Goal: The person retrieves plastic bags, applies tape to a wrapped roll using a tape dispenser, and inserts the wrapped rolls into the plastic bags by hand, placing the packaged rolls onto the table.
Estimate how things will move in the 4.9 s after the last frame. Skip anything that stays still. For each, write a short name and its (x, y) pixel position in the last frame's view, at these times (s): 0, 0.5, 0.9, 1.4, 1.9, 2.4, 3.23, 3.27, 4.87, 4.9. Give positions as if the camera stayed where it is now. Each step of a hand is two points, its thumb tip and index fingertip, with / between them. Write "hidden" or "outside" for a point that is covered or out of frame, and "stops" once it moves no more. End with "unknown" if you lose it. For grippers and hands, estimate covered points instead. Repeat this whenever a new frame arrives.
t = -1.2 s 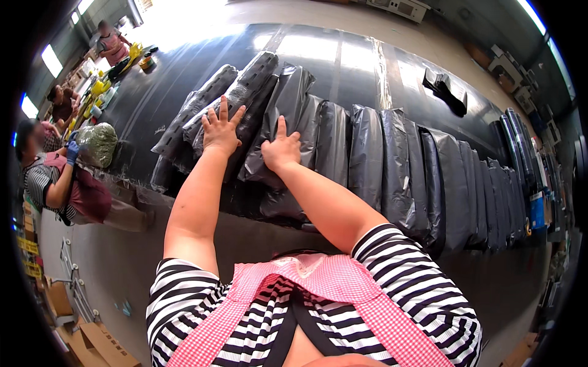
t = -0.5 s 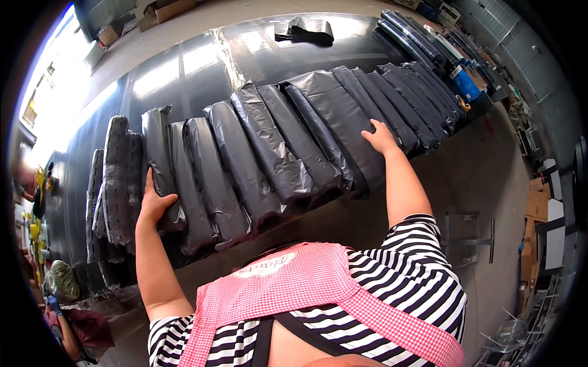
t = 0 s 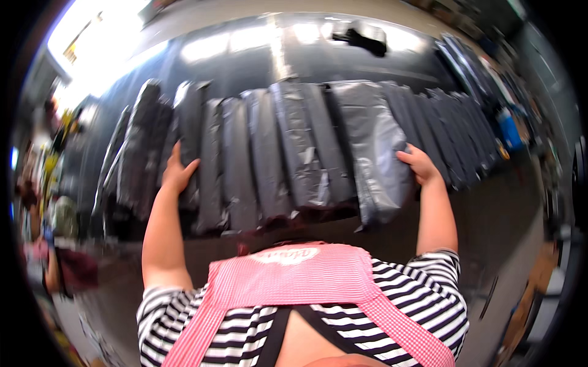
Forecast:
stack of dark gray plastic bags: (372, 149) (358, 140) (301, 132) (218, 124) (191, 127) (146, 84) (155, 165) (158, 164) (119, 192) (119, 192)
gray mat roll in clear wrap: (160, 142) (160, 142) (160, 142) (163, 118) (160, 125) (149, 127) (140, 130) (142, 129) (163, 199) (165, 201)
left hand: (196, 162)/(177, 140) (202, 148)/(186, 129) (207, 147)/(195, 126) (194, 136)/(199, 119) (174, 141)/(178, 118) (166, 141)/(168, 121) (155, 152)/(155, 128) (154, 151)/(155, 128) (159, 215)/(162, 213) (158, 214)/(161, 212)
right hand: (399, 152)/(393, 146) (402, 134)/(383, 125) (363, 120)/(333, 102) (287, 87)/(256, 66) (259, 98)/(234, 82) (193, 21)/(176, 17) (177, 180)/(186, 164) (178, 176)/(188, 160) (181, 207)/(164, 187) (184, 208)/(164, 190)

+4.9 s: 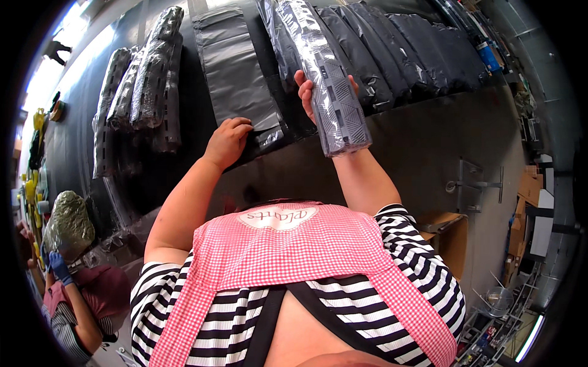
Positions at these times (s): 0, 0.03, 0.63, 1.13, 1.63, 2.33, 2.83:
gray mat roll in clear wrap: (323, 75) (325, 77) (318, 135) (319, 148) (287, 140) (226, 69) (226, 69)
left hand: (246, 135)/(251, 131) (244, 134)/(250, 130) (243, 138)/(247, 134) (255, 115)/(265, 107) (214, 91)/(230, 94) (278, 145)/(276, 134) (264, 136)/(276, 127)
right hand: (356, 78)/(301, 72) (357, 79)/(304, 74) (338, 192)/(352, 148) (338, 195)/(353, 164) (336, 184)/(331, 139) (293, 128)/(279, 112) (369, 196)/(369, 187)

